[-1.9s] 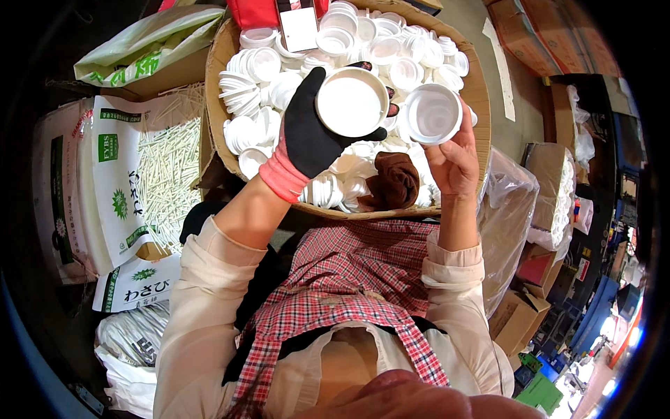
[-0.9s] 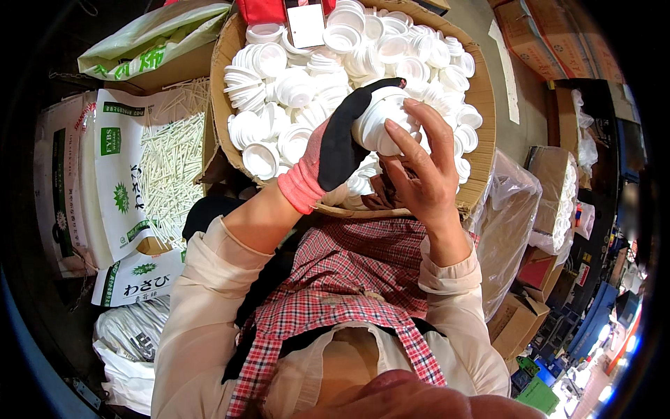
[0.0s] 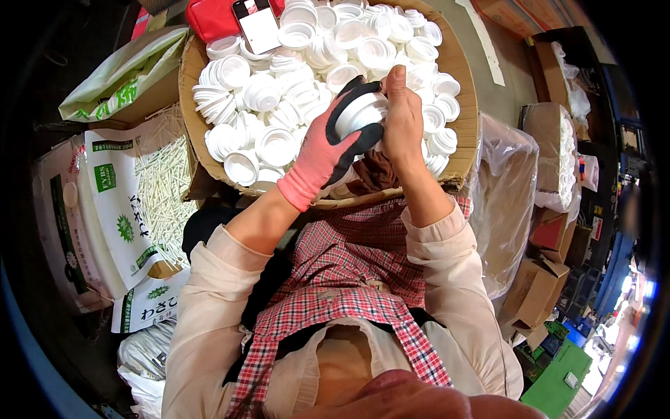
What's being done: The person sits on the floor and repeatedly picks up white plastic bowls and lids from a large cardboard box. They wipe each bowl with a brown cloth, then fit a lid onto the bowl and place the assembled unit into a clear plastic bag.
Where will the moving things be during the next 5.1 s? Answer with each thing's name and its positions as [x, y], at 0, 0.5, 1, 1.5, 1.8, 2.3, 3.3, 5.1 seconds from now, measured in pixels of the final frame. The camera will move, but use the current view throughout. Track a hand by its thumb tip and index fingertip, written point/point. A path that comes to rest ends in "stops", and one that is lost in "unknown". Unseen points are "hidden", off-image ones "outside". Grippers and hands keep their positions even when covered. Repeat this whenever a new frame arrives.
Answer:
cream round lid: [359, 114] [340, 98] [332, 105] [329, 108] [323, 108] [333, 108] [334, 102] [350, 111]
white ribbed plastic bowl: [368, 118] [350, 103] [346, 108] [344, 114] [354, 114] [346, 113] [345, 107] [361, 113]
left hand: [366, 130]/[360, 90] [359, 117]/[347, 67] [352, 111]/[334, 68] [346, 125]/[353, 78] [343, 120]/[345, 75] [347, 122]/[352, 76] [348, 107]/[354, 70] [374, 124]/[368, 70]
right hand: [405, 68]/[370, 97] [339, 133]/[356, 77] [324, 121]/[352, 74] [333, 136]/[347, 89] [340, 141]/[359, 87] [340, 141]/[346, 89] [395, 72]/[363, 71] [409, 76]/[367, 76]

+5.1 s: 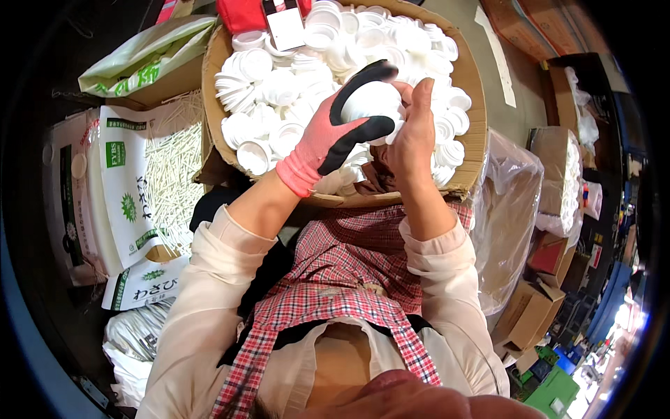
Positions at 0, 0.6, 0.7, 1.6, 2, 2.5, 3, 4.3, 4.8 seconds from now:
brown cloth: [379, 174] [379, 174] [379, 174] [379, 174] [379, 174] [379, 174] [379, 174] [364, 148] [362, 147]
cream round lid: [368, 110] [354, 94] [367, 89] [442, 252] hidden hidden hidden hidden hidden
white ribbed plastic bowl: [378, 114] [358, 102] [369, 98] [443, 250] hidden hidden hidden hidden hidden
cream round lid: hidden hidden hidden [336, 142] [336, 142] [336, 142] [338, 139] [349, 112] [337, 110]
left hand: [390, 124]/[388, 75] [339, 79]/[361, 58] [362, 92]/[361, 62] [313, 92]/[316, 85] [300, 84]/[304, 76] [300, 94]/[303, 94] [329, 125]/[341, 102] [344, 117]/[337, 89] [353, 127]/[344, 104]
right hand: [426, 84]/[386, 81] [386, 95]/[370, 88] [397, 97]/[386, 84] [443, 253]/[446, 250] [431, 254]/[441, 250] [342, 160]/[356, 118] [337, 165]/[352, 109] [373, 121]/[370, 114] [367, 134]/[372, 113]

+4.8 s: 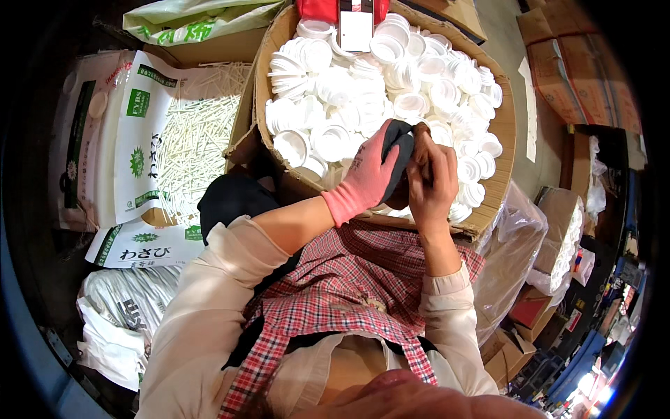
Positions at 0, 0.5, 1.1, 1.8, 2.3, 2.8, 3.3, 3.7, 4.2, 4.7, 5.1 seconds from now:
brown cloth: [411, 170] [378, 193] stops
cream round lid: [389, 125] [378, 120] [393, 142] [386, 115] [398, 118] [385, 117] [403, 135] [400, 136] [410, 152] [397, 126] [404, 129]
white ribbed plastic bowl: hidden hidden [462, 172] [456, 149] [453, 153] [453, 147] [420, 149] [415, 148] [422, 161] [401, 125] [405, 131]
left hand: [400, 146]/[395, 121] [362, 94]/[388, 99] [378, 95]/[409, 126] [350, 73]/[413, 94] [374, 93]/[412, 88] [381, 94]/[404, 95] [395, 122]/[413, 103] [399, 145]/[401, 114] [410, 172]/[414, 127] [385, 106]/[409, 98] [391, 106]/[419, 99]
right hand: [411, 157]/[422, 139] [418, 167]/[435, 139] [458, 179]/[461, 174] [470, 179]/[475, 130] [468, 181]/[471, 133] [429, 172]/[471, 131] [406, 174]/[442, 137] [406, 175]/[439, 135] [472, 144]/[426, 139] [488, 135]/[437, 108] [409, 171]/[455, 127]

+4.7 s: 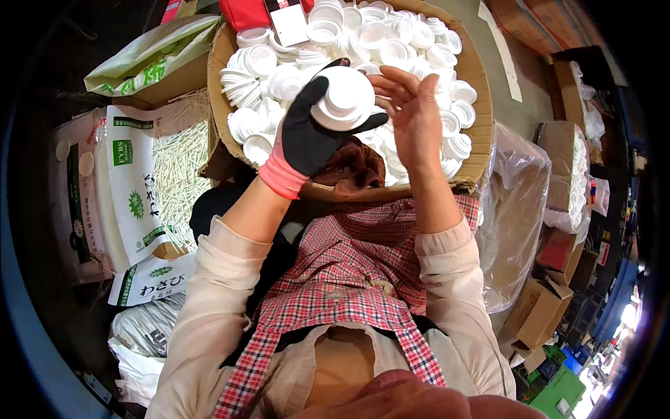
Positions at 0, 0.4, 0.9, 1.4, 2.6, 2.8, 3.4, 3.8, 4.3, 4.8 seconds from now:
cream round lid: [341, 98] [347, 99] [351, 113] [486, 134] hidden hidden hidden hidden hidden hidden
white ribbed plastic bowl: [344, 96] [348, 101] [362, 119] [490, 140] hidden hidden hidden hidden hidden hidden
left hand: [319, 84]/[348, 69] [322, 82]/[355, 66] [372, 141]/[365, 83] [307, 72]/[348, 66] [355, 140]/[353, 127] [372, 167]/[367, 153] [383, 168]/[375, 154] [386, 171]/[379, 154] stops
right hand: [438, 76]/[381, 69] [364, 137]/[394, 79] [351, 139]/[374, 94] [469, 157]/[510, 139] [431, 125]/[430, 112] [352, 85]/[342, 65] [309, 45]/[309, 29] [307, 30]/[305, 14] [311, 44]/[307, 28] [309, 40]/[306, 23]

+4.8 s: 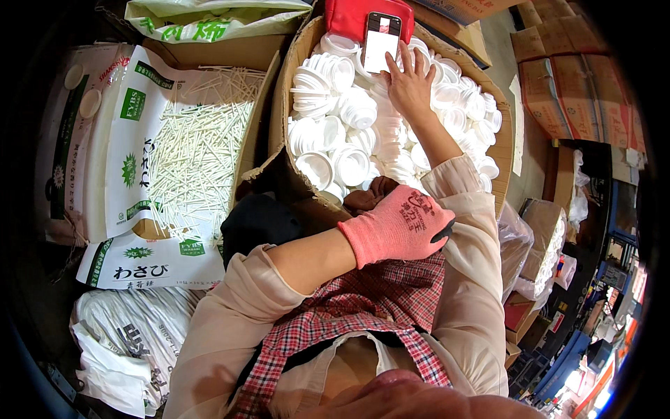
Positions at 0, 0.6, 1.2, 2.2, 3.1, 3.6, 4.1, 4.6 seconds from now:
brown cloth: [368, 195] [368, 195] [368, 195] [511, 209] [486, 183] [435, 187] [380, 193] [378, 196]
cream round lid: [90, 103] [90, 103] [90, 103] [90, 103] [90, 103] [90, 103] [90, 103] [81, 85]
cream round lid: [73, 76] [73, 76] [73, 76] [73, 76] [73, 76] [73, 76] [73, 76] [92, 69]
left hand: [438, 239]/[435, 222] [438, 236]/[438, 219] [413, 250]/[412, 231] [398, 287]/[409, 263] [390, 295]/[398, 274] [392, 214]/[389, 182] [99, 77]/[98, 58] [103, 86]/[95, 77]
right hand: [384, 72]/[388, 54] [369, 129]/[372, 93] [397, 157]/[397, 136] [537, 229]/[536, 204] [506, 200]/[509, 180] [407, 200]/[404, 193] [395, 223]/[394, 211] [391, 222]/[393, 213]

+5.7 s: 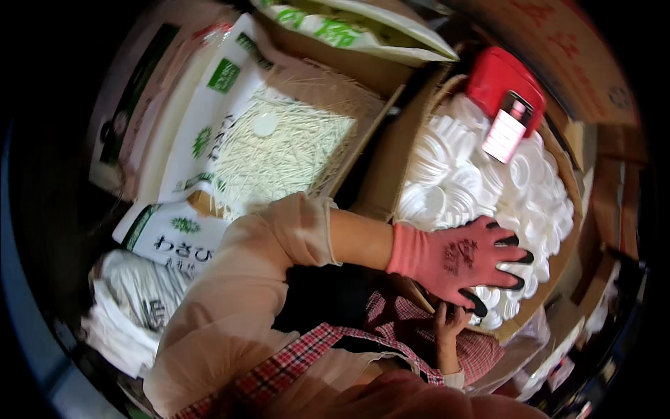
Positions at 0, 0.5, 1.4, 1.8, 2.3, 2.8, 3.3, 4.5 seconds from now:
brown cloth: hidden [445, 282] [497, 326] [511, 323] [444, 309] stops
cream round lid: [265, 124] [263, 120] [517, 298] [504, 282] [530, 280] [533, 276] [544, 305] [541, 294]
white ribbed plastic bowl: hidden hidden hidden hidden hidden hidden [511, 273] [538, 294]
left hand: [469, 288]/[505, 261] [267, 135]/[259, 112] [507, 277]/[515, 256] [490, 275]/[498, 257] [517, 259]/[519, 221] [521, 217]/[531, 230] [532, 291]/[539, 255] [537, 261]/[541, 237]
right hand: [440, 302]/[447, 291] [443, 296]/[448, 286] [476, 304]/[488, 297] [499, 292]/[514, 288] [479, 274]/[494, 251] [499, 267]/[508, 258] [509, 276]/[521, 268] [533, 321]/[554, 276]

